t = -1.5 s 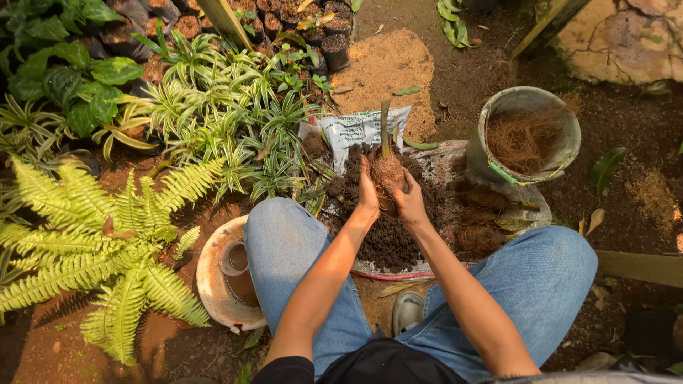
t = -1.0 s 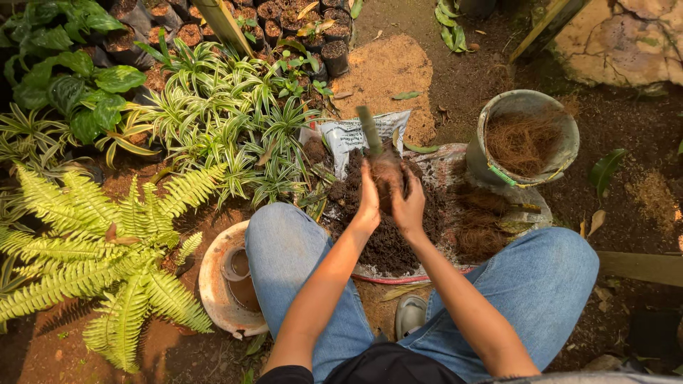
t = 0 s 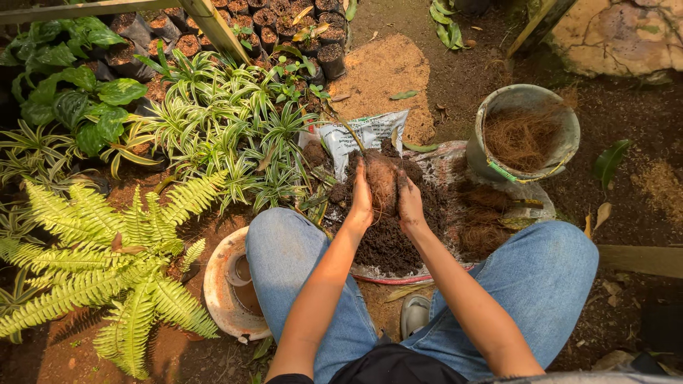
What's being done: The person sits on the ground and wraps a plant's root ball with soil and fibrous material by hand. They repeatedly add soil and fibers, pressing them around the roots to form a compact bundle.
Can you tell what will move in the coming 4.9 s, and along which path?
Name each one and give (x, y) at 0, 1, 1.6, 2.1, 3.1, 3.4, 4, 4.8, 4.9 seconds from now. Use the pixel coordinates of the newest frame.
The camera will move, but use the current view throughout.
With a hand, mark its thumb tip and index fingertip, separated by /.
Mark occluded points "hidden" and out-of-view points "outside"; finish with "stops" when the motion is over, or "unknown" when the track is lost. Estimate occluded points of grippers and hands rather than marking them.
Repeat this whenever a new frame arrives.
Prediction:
plant cutting with soil root ball: (381, 179) (352, 201) (364, 199) (365, 192) (356, 182) (361, 181) (365, 176) (374, 166) (373, 167)
left hand: (359, 164)/(372, 164) (326, 178)/(332, 188) (335, 175)/(338, 187) (341, 169)/(364, 171) (337, 173)/(353, 170) (341, 173)/(360, 170) (345, 166)/(364, 166) (361, 163)/(371, 162) (356, 160)/(373, 160)
right hand: (402, 172)/(390, 172) (413, 221)/(412, 207) (400, 211)/(398, 191) (404, 187)/(409, 182) (384, 196)/(374, 181) (389, 191)/(385, 176) (390, 191)/(382, 178) (383, 180)/(397, 155) (401, 171)/(397, 155)

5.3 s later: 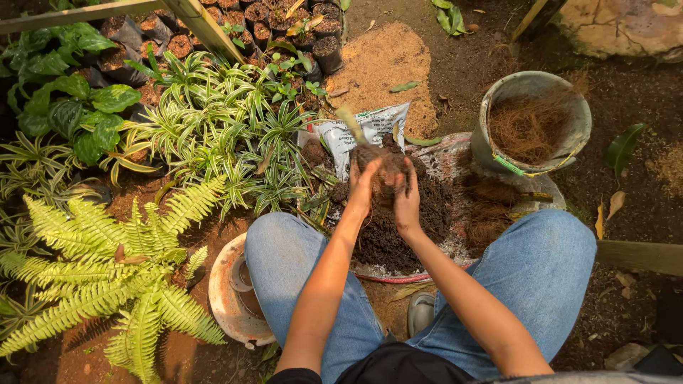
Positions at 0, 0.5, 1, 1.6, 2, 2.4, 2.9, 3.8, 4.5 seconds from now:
plant cutting with soil root ball: (383, 166) (377, 171) (375, 169) (370, 175) (369, 176) (362, 174) (383, 174) (379, 169) (379, 193)
left hand: (376, 160)/(357, 158) (359, 156)/(369, 153) (350, 155)/(362, 150) (341, 155)/(359, 152) (341, 155)/(359, 150) (340, 155)/(360, 152) (366, 157)/(352, 149) (362, 157)/(349, 154) (378, 218)/(355, 197)
right hand: (396, 177)/(403, 160) (383, 179)/(393, 159) (382, 181)/(404, 151) (403, 186)/(402, 174) (402, 187)/(401, 171) (388, 187)/(387, 172) (401, 171)/(389, 173) (396, 175)/(399, 161) (395, 208)/(392, 195)

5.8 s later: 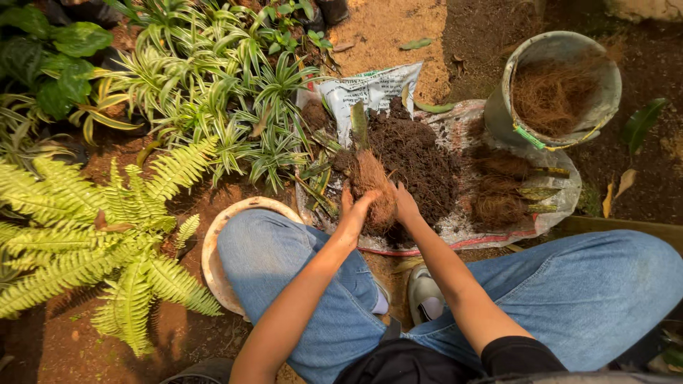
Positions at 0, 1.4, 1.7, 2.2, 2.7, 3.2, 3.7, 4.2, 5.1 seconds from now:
plant cutting with soil root ball: (374, 192) (387, 184) (388, 177) (402, 182) (381, 182) (380, 180) (382, 180) (381, 179) (379, 172)
left hand: (375, 192)/(349, 186) (394, 202)/(373, 171) (394, 198)/(369, 170) (406, 208)/(382, 175) (368, 161)/(349, 164) (354, 155)/(348, 143) (367, 149)/(353, 163) (359, 154)/(373, 145) (375, 165)/(352, 165)
right hand: (392, 206)/(389, 177) (405, 185)/(403, 165) (427, 171)/(423, 154) (416, 175)/(398, 178) (391, 200)/(402, 177) (391, 208)/(397, 170) (389, 209)/(386, 180) (387, 206)/(388, 174) (381, 196)/(392, 163)

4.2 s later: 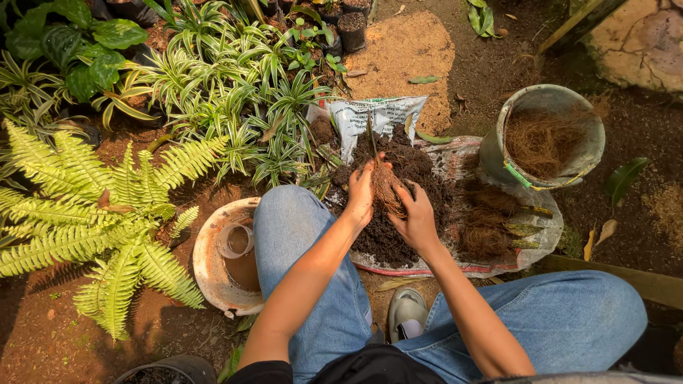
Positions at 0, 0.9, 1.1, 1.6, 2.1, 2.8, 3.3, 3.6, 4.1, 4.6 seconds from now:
plant cutting with soil root ball: (387, 188) (385, 183) (371, 197) (378, 205) (376, 197) (378, 202) (373, 196) (379, 194) (387, 205) (394, 213)
left hand: (370, 161)/(384, 157) (383, 175)/(359, 175) (371, 176)/(362, 181) (375, 175)/(391, 175) (365, 164)/(387, 174) (377, 168)/(392, 176) (364, 163)/(382, 172) (364, 167)/(372, 167) (395, 180)/(367, 170) (393, 174)/(377, 177)
right hand: (389, 214)/(395, 182) (384, 205)/(399, 176) (390, 215)/(391, 191) (392, 208)/(394, 187) (406, 189)/(405, 178) (395, 184)/(393, 170) (399, 193)/(393, 167) (401, 191)/(380, 190) (403, 210)/(404, 199) (410, 217)/(412, 201)

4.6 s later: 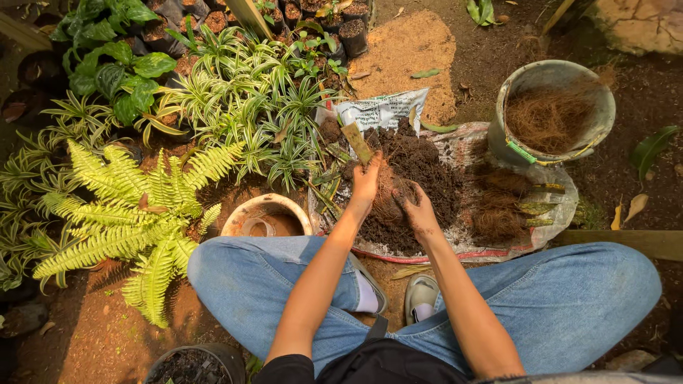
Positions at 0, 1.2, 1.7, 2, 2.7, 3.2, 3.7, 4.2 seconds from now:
plant cutting with soil root ball: (387, 194) (399, 181) stops
left hand: (380, 155)/(370, 162) (365, 174)/(350, 180) (420, 165)/(414, 159) (424, 160)/(430, 141) (529, 111)/(542, 98) (527, 125)/(538, 109) (539, 139)/(552, 126) (547, 118)/(555, 99)
right hand: (402, 196)/(404, 181) (402, 182)/(414, 172) (442, 182)/(455, 168) (456, 185)/(467, 175) (586, 116)/(600, 109) (584, 140)/(595, 121) (558, 145)/(557, 128) (564, 143)/(562, 137)

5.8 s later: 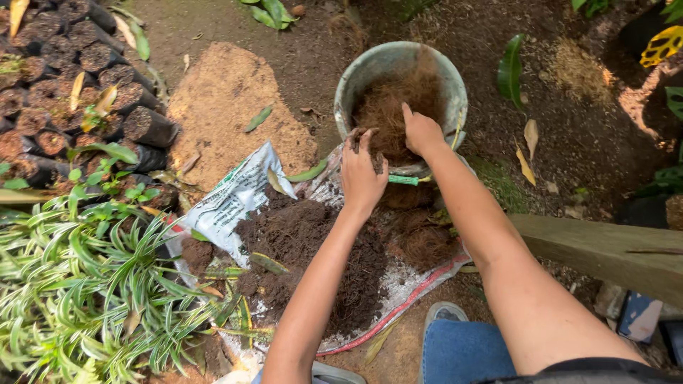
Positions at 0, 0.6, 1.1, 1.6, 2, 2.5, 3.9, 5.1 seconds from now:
bunch of brown coconut fibers: (397, 105) (396, 111) (413, 77) (394, 56) (305, 183) (278, 297) (295, 259) (294, 313)
left hand: (384, 160)/(368, 131) (379, 158)/(352, 130) (380, 150)/(364, 132) (349, 169)/(339, 140) (242, 192)/(269, 177) (274, 294)/(278, 264) (291, 274)/(280, 264) (272, 377)/(273, 356)
right hand: (413, 136)/(406, 103) (410, 98)/(420, 72) (411, 70)/(397, 62) (405, 48)/(401, 31) (335, 178)/(302, 158) (303, 292)/(260, 284) (303, 247)/(295, 236) (299, 279)/(301, 248)

